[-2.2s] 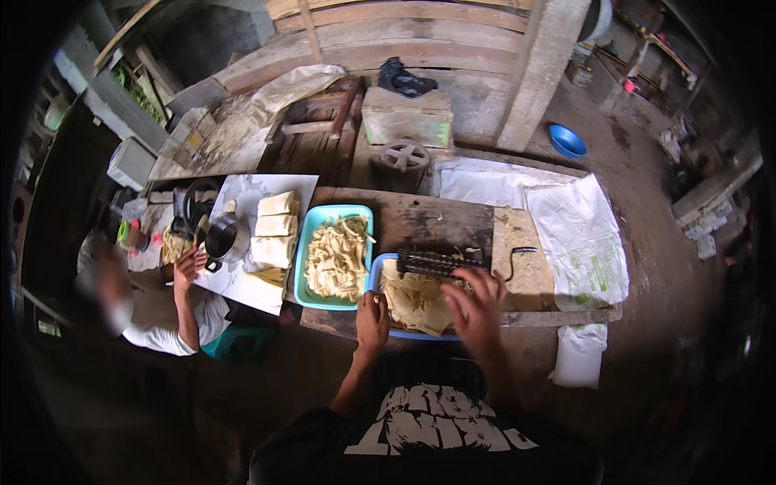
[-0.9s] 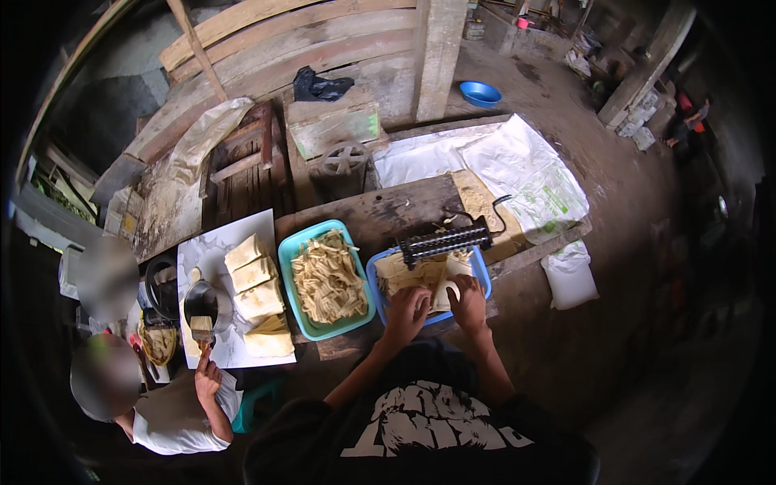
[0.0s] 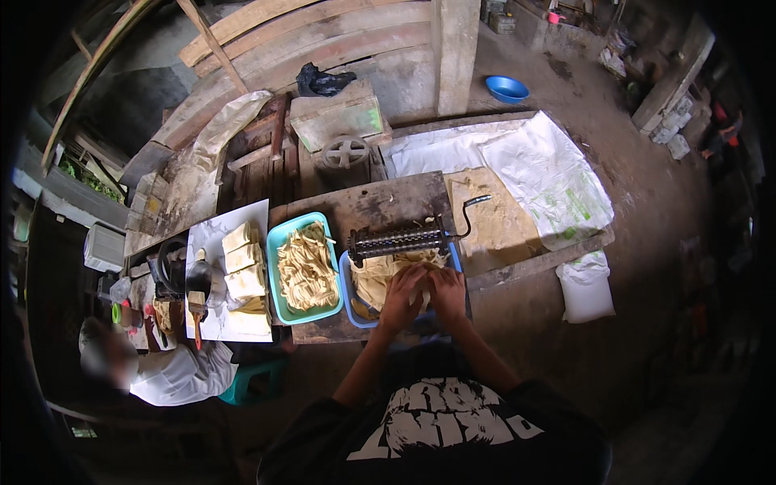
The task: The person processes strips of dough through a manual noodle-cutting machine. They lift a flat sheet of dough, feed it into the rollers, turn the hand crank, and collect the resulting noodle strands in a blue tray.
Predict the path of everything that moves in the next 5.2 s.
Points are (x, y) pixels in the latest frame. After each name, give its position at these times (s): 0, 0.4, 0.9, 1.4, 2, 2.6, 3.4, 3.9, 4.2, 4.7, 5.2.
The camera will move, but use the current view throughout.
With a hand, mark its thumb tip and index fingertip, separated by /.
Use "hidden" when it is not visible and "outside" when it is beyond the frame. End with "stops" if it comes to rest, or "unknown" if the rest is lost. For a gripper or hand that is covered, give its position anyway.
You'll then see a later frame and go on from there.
metal hand crank: (467, 209) (467, 209) (467, 209) (467, 209) (467, 209) (465, 228) (467, 204) (467, 245) (475, 264) (482, 250) (479, 237)
flat dough sheet: (423, 295) (409, 297) (381, 309) (353, 303) (381, 225) (399, 219) (404, 232) (398, 243) (398, 243) (392, 239) (392, 239)
left hand: (420, 298)/(421, 275) (407, 290)/(410, 280) (376, 318)/(386, 303) (353, 313)/(359, 301) (364, 240)/(362, 225) (390, 228)/(393, 219) (388, 239)/(384, 229) (385, 268)/(413, 258) (380, 256)/(410, 246) (365, 257)/(395, 241) (359, 252)/(388, 230)
right hand: (428, 286)/(429, 280) (416, 293)/(415, 283) (388, 322)/(388, 316) (362, 312)/(368, 300) (402, 238)/(409, 228) (462, 254)/(462, 216) (478, 193)/(474, 190) (469, 263)/(466, 262) (477, 300)/(482, 288) (481, 272)/(486, 259) (482, 251)/(488, 238)

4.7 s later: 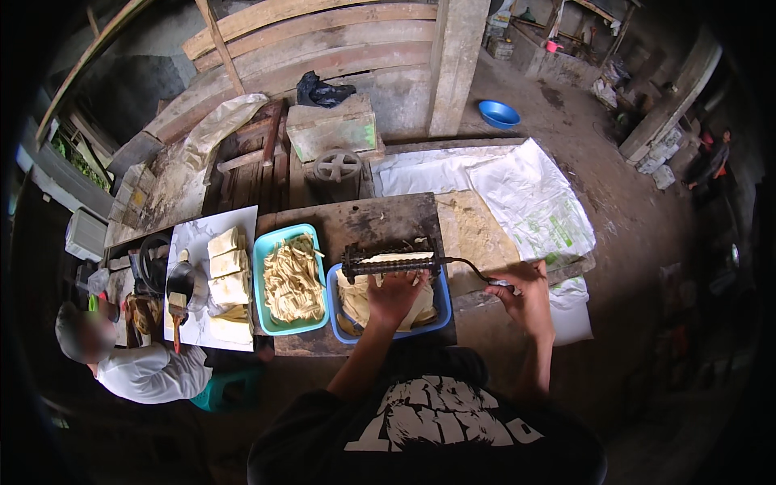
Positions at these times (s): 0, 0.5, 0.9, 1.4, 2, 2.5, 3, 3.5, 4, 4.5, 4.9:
metal hand crank: (479, 273) (477, 260) (474, 242) (464, 244) (473, 235) (464, 221) stops
flat dough sheet: (412, 299) (412, 299) (412, 299) (412, 299) (412, 299) (412, 299) (412, 299) (412, 299) (406, 312) (413, 308) (402, 324)
bunch of cut noodle strands: hidden hidden hidden hidden (389, 289) (284, 305) (216, 278) hidden hidden hidden hidden
left hand: (368, 273)/(400, 259) (367, 267)/(396, 247) (373, 265)/(395, 253) (390, 267)/(403, 257) (384, 289)/(394, 283) (302, 309)/(297, 308) (223, 289)/(220, 283) (278, 315)/(277, 308) (389, 309)/(389, 302) (415, 322)/(425, 292) (400, 344)/(403, 331)
right hand: (490, 296)/(495, 283) (492, 276)/(498, 263) (485, 249)/(491, 238) (467, 249)/(468, 250) (485, 219)/(485, 218) (304, 311)/(300, 305) (226, 312)/(226, 307) (324, 319)/(329, 309) (404, 303)/(410, 297) (421, 310)/(421, 304) (419, 343)/(416, 340)

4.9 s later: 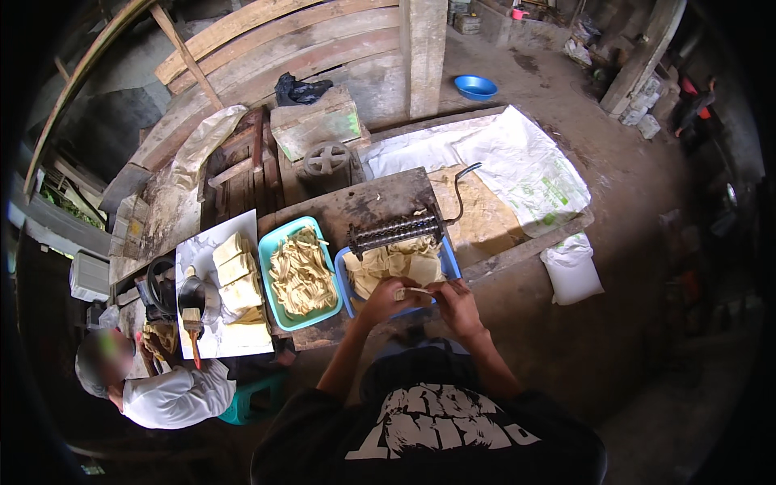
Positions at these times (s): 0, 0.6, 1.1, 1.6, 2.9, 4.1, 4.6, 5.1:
metal hand crank: (457, 184) (457, 184) (457, 184) (457, 184) (461, 195) (476, 241) (473, 215) (460, 216)
flat dough sheet: (415, 292) (406, 274) (399, 223) (404, 212) (403, 225) (403, 220) hidden hidden
left hand: (417, 305)/(417, 293) (378, 307)/(374, 296) (358, 239)/(351, 227) (402, 213)/(395, 190) (390, 267)/(395, 263) (383, 235)/(403, 214) (387, 227)/(399, 214) (368, 261)/(380, 254)
right hand: (436, 299)/(432, 295) (406, 295)/(403, 281) (420, 229)/(423, 218) (434, 208)/(436, 197) (469, 178)/(464, 176) (494, 263)/(494, 257) (492, 194)/(493, 193) (462, 223)/(459, 216)

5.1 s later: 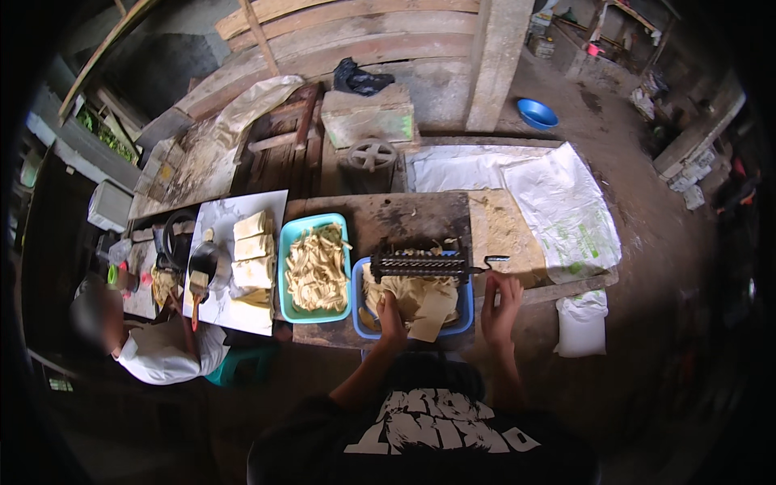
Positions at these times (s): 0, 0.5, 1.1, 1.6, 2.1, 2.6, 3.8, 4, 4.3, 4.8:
flat dough sheet: (429, 316) (429, 316) (429, 316) (421, 318) (426, 324) (425, 323) (459, 321) (435, 310) (405, 272) (410, 254)
bunch of cut noodle strands: (386, 295) (276, 288) (256, 272) hidden hidden hidden hidden hidden hidden hidden
left hand: (383, 293)/(396, 287) (282, 291)/(277, 295) (266, 284)/(266, 278) (376, 319)/(379, 313) (421, 319)/(425, 307) (425, 328)/(424, 321) (397, 309)/(395, 302) (398, 335)/(393, 317) (382, 303)/(372, 285) (371, 267)/(370, 254)
right hand: (487, 288)/(486, 281) (295, 322)/(294, 310) (282, 304)/(283, 296) (398, 310)/(410, 296) (427, 317)/(430, 314) (432, 334)/(430, 330) (474, 349)/(474, 353) (451, 339)/(448, 335) (420, 288)/(418, 280) (430, 262)/(432, 256)

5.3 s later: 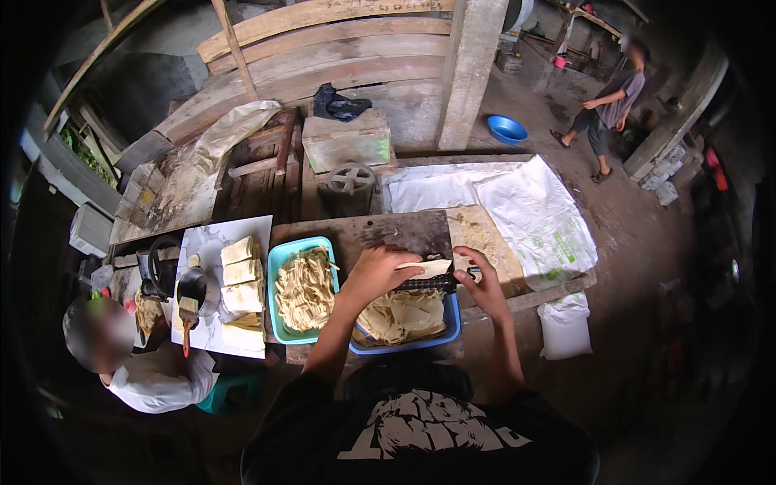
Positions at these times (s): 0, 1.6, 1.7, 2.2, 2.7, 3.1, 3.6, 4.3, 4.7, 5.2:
metal hand crank: (473, 270) (476, 294) (476, 296) (489, 297) (488, 269) (468, 281) (471, 294) stops
flat dough sheet: (424, 268) (421, 280) (421, 280) (410, 283) (414, 277) hidden hidden hidden hidden hidden
flat dough sheet: hidden hidden hidden hidden hidden hidden hidden hidden (384, 321) (416, 345)
bunch of cut noodle strands: hidden hidden hidden hidden hidden hidden (312, 315) (270, 296) hidden hidden
left hand: (420, 275)/(416, 266) (414, 298)/(439, 287) (408, 298)/(437, 293) (380, 298)/(409, 276) (394, 282)/(408, 269) (398, 286)/(409, 275) (317, 314)/(318, 315) (280, 310)/(275, 300) (356, 332)/(355, 323) (418, 363)/(416, 344)
right hand: (455, 279)/(458, 261) (490, 317)/(490, 306) (492, 329)/(493, 320) (502, 328)/(504, 319) (509, 268)/(510, 263) (491, 281)/(487, 278) (371, 332)/(365, 325) (326, 323)/(326, 315) (390, 329)/(397, 315) (430, 354)/(428, 345)

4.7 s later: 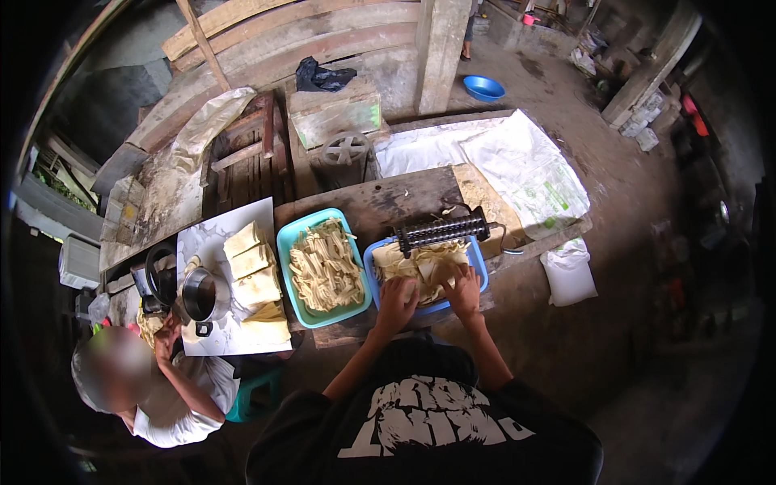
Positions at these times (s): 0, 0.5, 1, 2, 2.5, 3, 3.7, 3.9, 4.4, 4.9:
metal hand crank: (503, 239) (503, 239) (506, 239) (513, 240) (528, 205) (506, 230) (539, 225) (535, 215) (510, 209) (532, 233)
flat dough sheet: (433, 281) (483, 295) (482, 231) (484, 213) (495, 215) (499, 229) (502, 237) (505, 241) (504, 237) hidden
left hand: (416, 296)/(413, 285) (490, 312)/(484, 294) (472, 250)/(468, 234) (488, 226)/(490, 212) (495, 223)/(493, 208) (482, 267)/(480, 262) (460, 254)/(481, 229) (470, 256)/(482, 230) (472, 243)/(481, 226) (452, 259)/(460, 242)
right hand: (445, 287)/(450, 271) (508, 298)/(506, 289) (513, 238)/(514, 229) (531, 265)/(534, 257) (562, 196)/(562, 189) (538, 246)/(535, 242) (586, 238)/(584, 230) (581, 221)/(580, 217) (541, 208)/(535, 209) (581, 241)/(582, 233)

